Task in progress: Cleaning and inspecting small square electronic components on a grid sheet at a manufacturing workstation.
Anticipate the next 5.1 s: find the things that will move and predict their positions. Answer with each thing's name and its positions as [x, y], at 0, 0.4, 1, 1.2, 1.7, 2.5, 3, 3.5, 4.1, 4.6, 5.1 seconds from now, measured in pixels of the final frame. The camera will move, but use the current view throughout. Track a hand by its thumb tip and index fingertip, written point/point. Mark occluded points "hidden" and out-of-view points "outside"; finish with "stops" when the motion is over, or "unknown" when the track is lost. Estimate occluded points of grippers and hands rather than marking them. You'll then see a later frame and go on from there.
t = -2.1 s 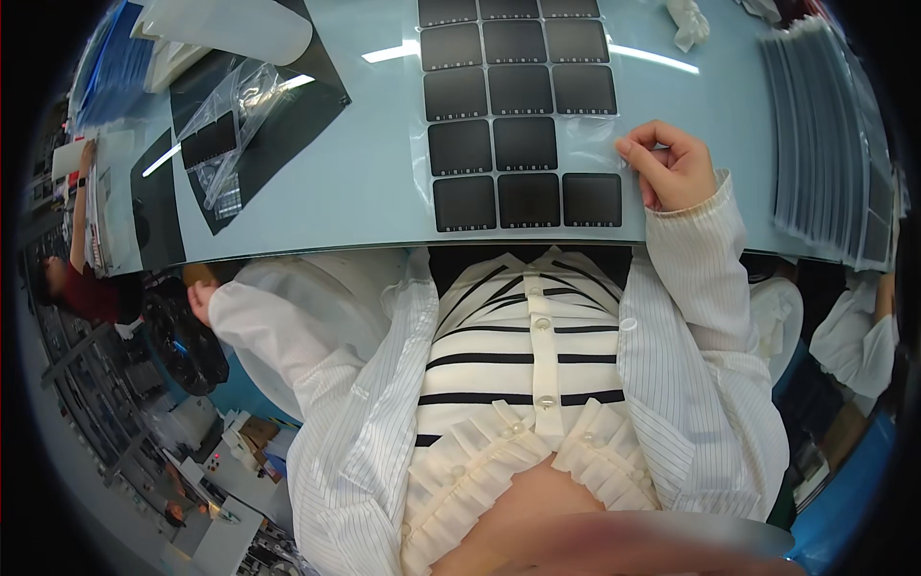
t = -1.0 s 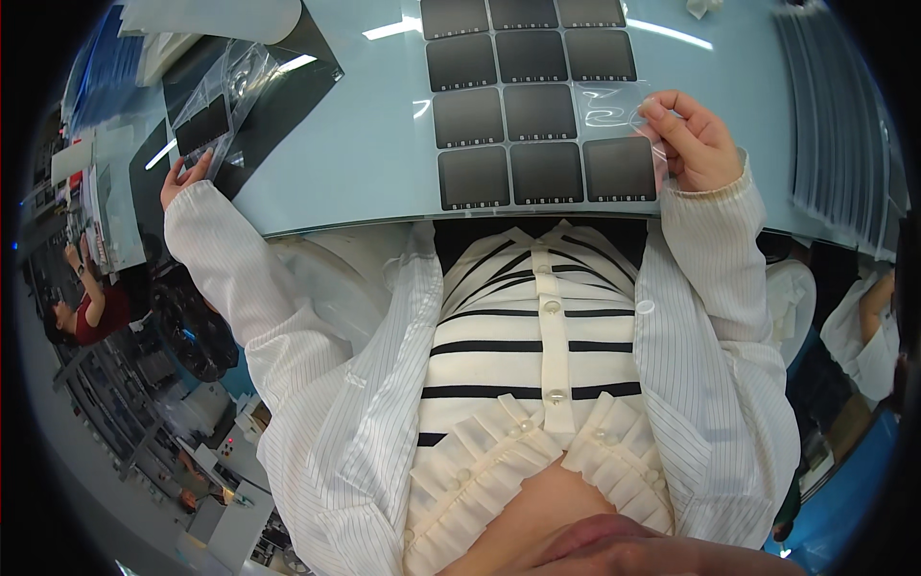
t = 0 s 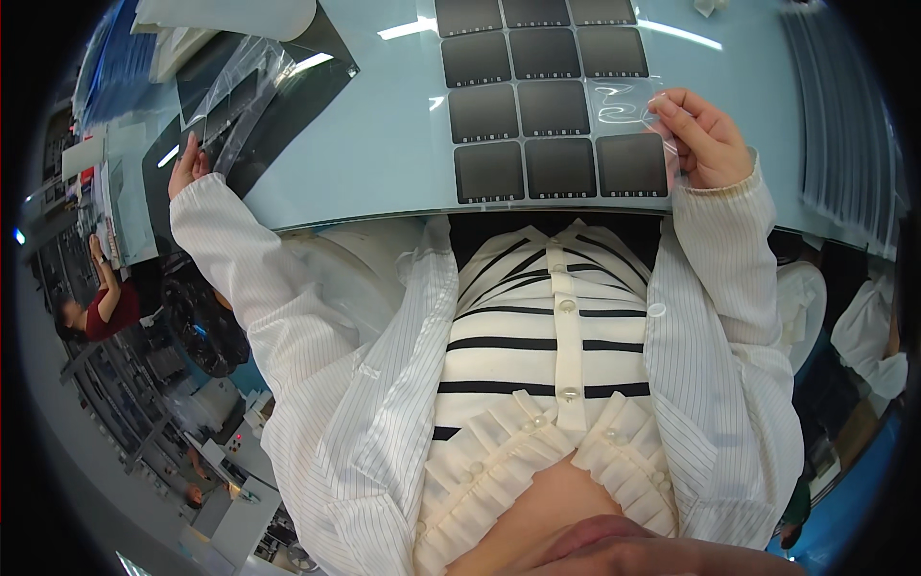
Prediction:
mostly empty clear plastic sheet: [235, 101] [238, 101] [108, 169] [48, 218] [358, 156] [309, 194] [248, 290] [237, 114] stops
single dark square panel: [238, 90] [247, 68] [202, 137] [430, 127] [482, 233] [518, 282] [577, 325] [670, 142] [635, 119] [614, 117] [618, 112]
left hand: [192, 139]/[193, 143] [196, 128]/[205, 133] [91, 310]/[86, 269] [161, 264]/[116, 278] [290, 466]/[375, 105] [460, 261]/[482, 146] [365, 311]/[373, 259] [193, 138]/[205, 111] [197, 151]/[226, 137] [420, 56]/[436, 69] [425, 85]/[427, 50]
right hand: [663, 100]/[647, 105] [658, 101]/[644, 107] [684, 120]/[680, 61] [509, 209]/[509, 46] [516, 180]/[525, 63] [536, 268]/[503, 132] [604, 393]/[546, 187] [658, 170]/[663, 103] [618, 152]/[631, 114] [616, 151]/[624, 111] [712, 17]/outside

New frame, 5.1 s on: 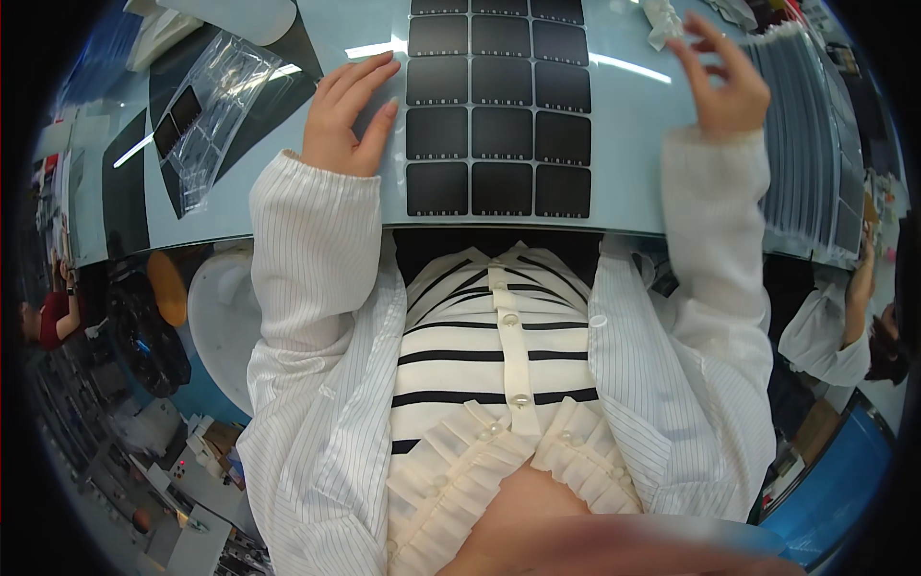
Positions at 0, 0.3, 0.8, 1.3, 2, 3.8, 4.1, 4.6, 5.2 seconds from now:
crumpled white wiping cloth: [662, 22] [648, 31] hidden hidden [436, 66] [477, 61] [453, 53] [411, 62] [423, 37]
left hand: [384, 104]/[390, 71] [386, 96]/[392, 62] [368, 70]/[375, 35] [387, 40]/[390, 1] [391, 16]/outside [375, 19]/outside [364, 14]/outside [362, 9]/outside outside
right hand: [659, 50]/[674, 22] [642, 5]/outside outside [505, 49]/[504, 27] [460, 59]/[466, 50] [494, 45]/[505, 32] [444, 36]/[459, 25] [414, 63]/[426, 48] [414, 38]/[426, 20]

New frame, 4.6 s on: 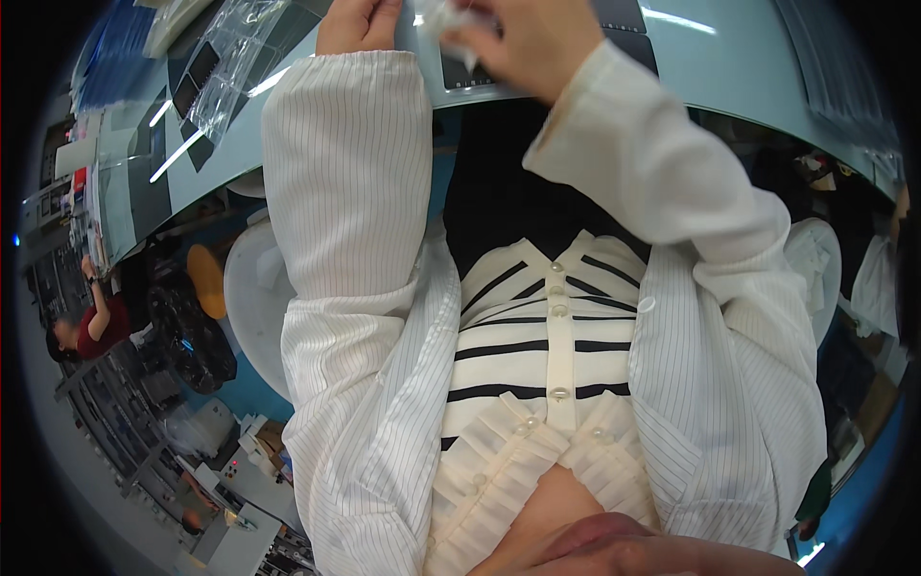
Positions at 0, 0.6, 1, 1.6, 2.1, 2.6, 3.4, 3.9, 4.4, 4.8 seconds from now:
crumpled white wiping cloth: [450, 24] [459, 2] [437, 24] [527, 48] outside outside [463, 70] outside outside outside
left hand: outside outside outside outside [389, 21]/outside [405, 21]/outside [377, 46]/[384, 17] [388, 60]/[399, 31] [401, 79]/[412, 50] [397, 83]/[412, 56]
right hand: [453, 32]/[464, 17] [450, 8]/outside [453, 16]/[465, 0] [555, 46]/[565, 25] [630, 8]/outside [567, 5]/outside [507, 54]/[485, 26] outside outside outside

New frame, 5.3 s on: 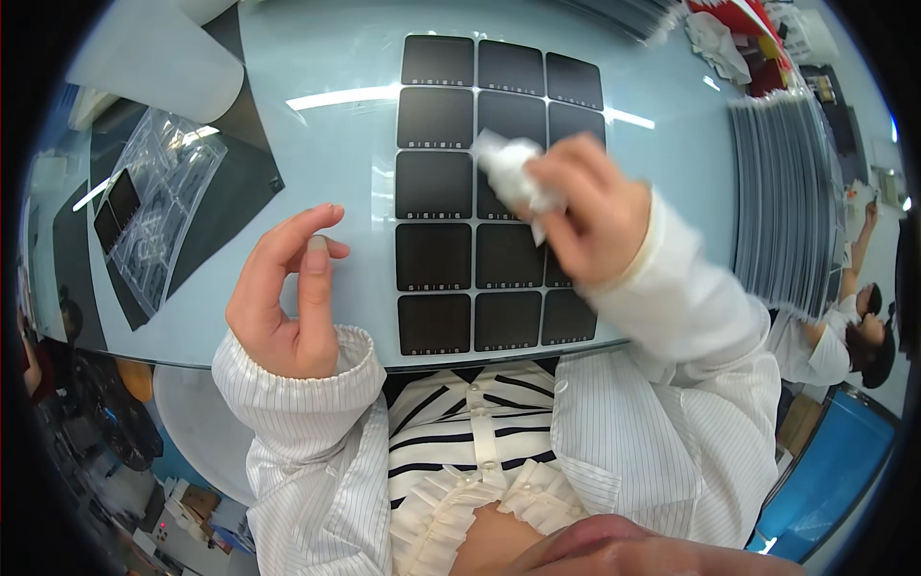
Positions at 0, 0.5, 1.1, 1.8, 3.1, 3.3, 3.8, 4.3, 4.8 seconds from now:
crumpled white wiping cloth: [514, 170] [612, 88] [500, 197] [481, 119] [611, 139] [444, 298] [543, 220] [650, 122] [672, 109]
left hand: [315, 246]/[326, 212] [305, 246]/[318, 206] [305, 247]/[317, 215] [298, 234]/[307, 202] [289, 197]/[301, 165] [275, 190]/[287, 159] [325, 205]/[347, 148] [337, 212]/[365, 148] [347, 223]/[373, 162]
right hand: [567, 164]/[557, 133] [613, 117]/[613, 94] [554, 205]/[534, 177] [524, 111]/[521, 78] [614, 155]/[620, 128] [478, 288]/[460, 273] [535, 263]/[536, 228] [646, 144]/[656, 118] [625, 265]/[619, 208]

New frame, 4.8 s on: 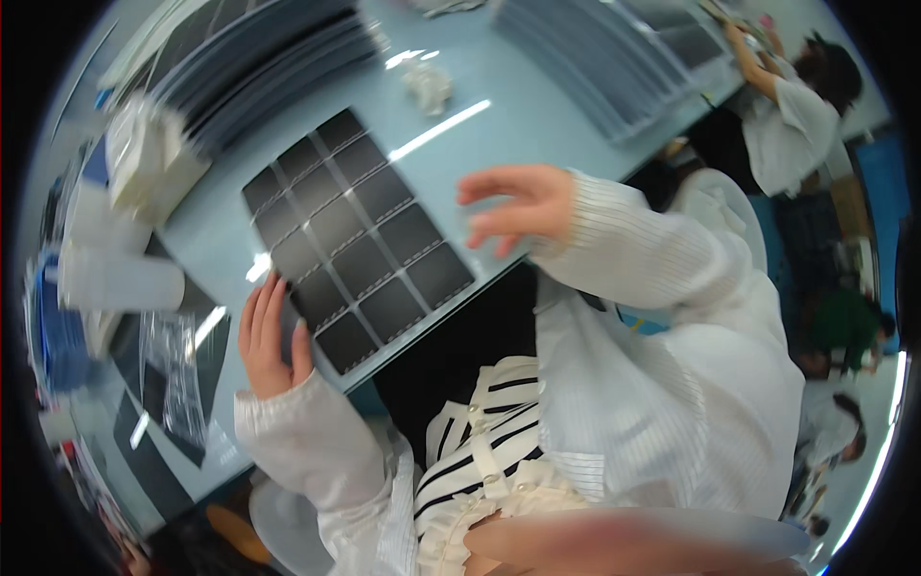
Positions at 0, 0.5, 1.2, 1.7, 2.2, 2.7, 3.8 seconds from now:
clear grid sheet of dark square panels: [335, 228] [335, 228] [339, 229] [376, 267] [380, 268] [399, 270] [398, 267]
single dark square panel: [409, 233] [409, 233] [409, 226] [451, 263] [456, 270] [481, 271] [475, 254]
left hand: [296, 329]/[281, 284] [302, 323]/[283, 282] [293, 324]/[285, 284] [293, 342]/[305, 311] [297, 350]/[310, 318] [306, 337]/[314, 298] [290, 231]/[295, 221]
right hand: [471, 221]/[457, 186] [490, 232]/[472, 204] [479, 225]/[461, 203] [529, 260]/[510, 242] [509, 359]/[485, 297] [511, 342]/[503, 338] [533, 336]/[523, 324]

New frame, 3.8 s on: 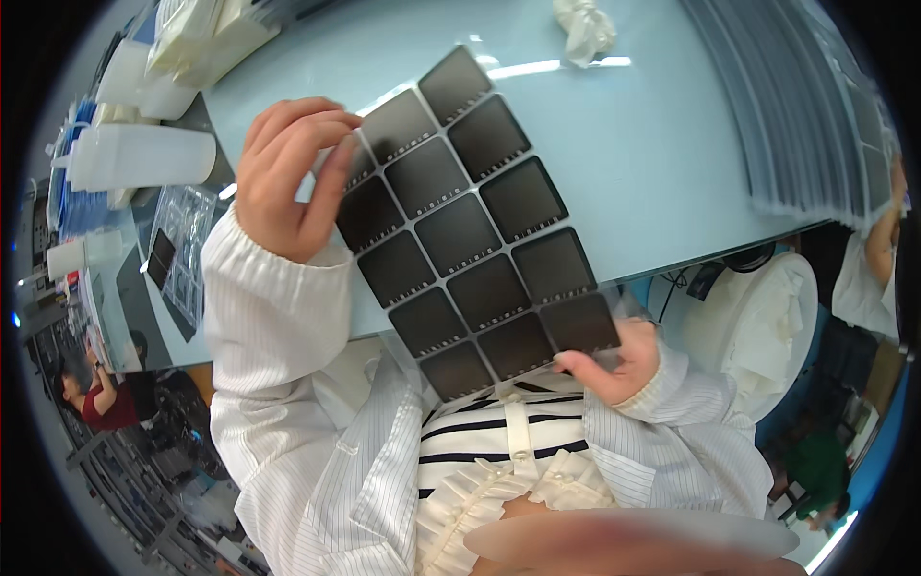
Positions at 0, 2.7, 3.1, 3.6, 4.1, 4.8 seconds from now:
clear grid sheet of dark square panels: hidden outside [436, 169] [457, 188] [455, 207] [454, 216]
left hand: [340, 145]/[349, 136] [233, 141]/[293, 87] [313, 140]/[319, 87] [342, 185]/[364, 120] [288, 149]/[314, 151] [279, 146]/[311, 127]
right hand: [567, 359]/[564, 341] [387, 11]/outside [471, 352]/[454, 323] [567, 149]/[585, 165] [586, 165]/[624, 180] [593, 183]/[618, 191]

